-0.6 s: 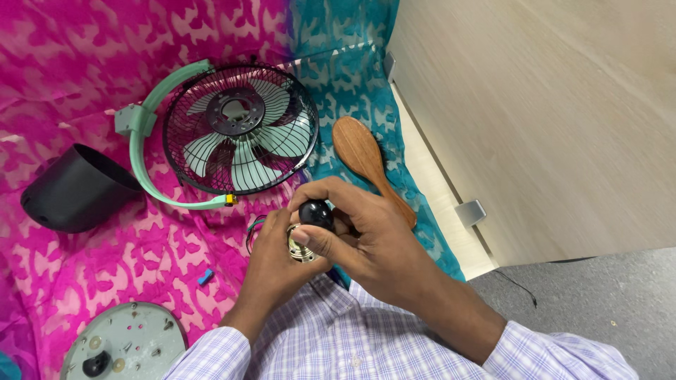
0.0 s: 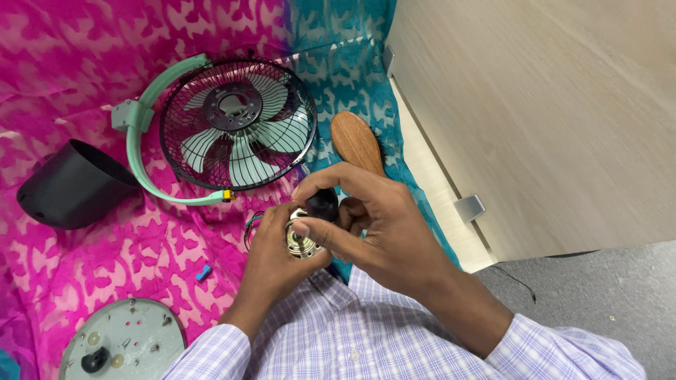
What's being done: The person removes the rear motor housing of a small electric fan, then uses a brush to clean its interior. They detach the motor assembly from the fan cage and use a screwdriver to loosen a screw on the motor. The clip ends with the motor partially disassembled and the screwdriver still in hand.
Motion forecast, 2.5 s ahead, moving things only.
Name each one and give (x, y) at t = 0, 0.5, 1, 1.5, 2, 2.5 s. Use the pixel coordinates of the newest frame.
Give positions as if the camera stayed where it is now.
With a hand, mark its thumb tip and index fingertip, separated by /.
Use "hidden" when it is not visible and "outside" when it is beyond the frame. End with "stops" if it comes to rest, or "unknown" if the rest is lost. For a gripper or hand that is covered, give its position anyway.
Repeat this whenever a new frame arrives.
black-handled screwdriver: (322, 205) (320, 191) (333, 181) (327, 197) (335, 199) (333, 193)
left hand: (329, 254)/(302, 204) (329, 254)/(302, 206) (329, 253)/(301, 207) (329, 255)/(302, 207) (322, 269)/(306, 210) (325, 268)/(305, 210)
right hand: (302, 226)/(301, 195) (312, 215)/(296, 178) (324, 197)/(312, 165) (321, 221)/(305, 180) (329, 217)/(312, 181) (321, 219)/(315, 178)

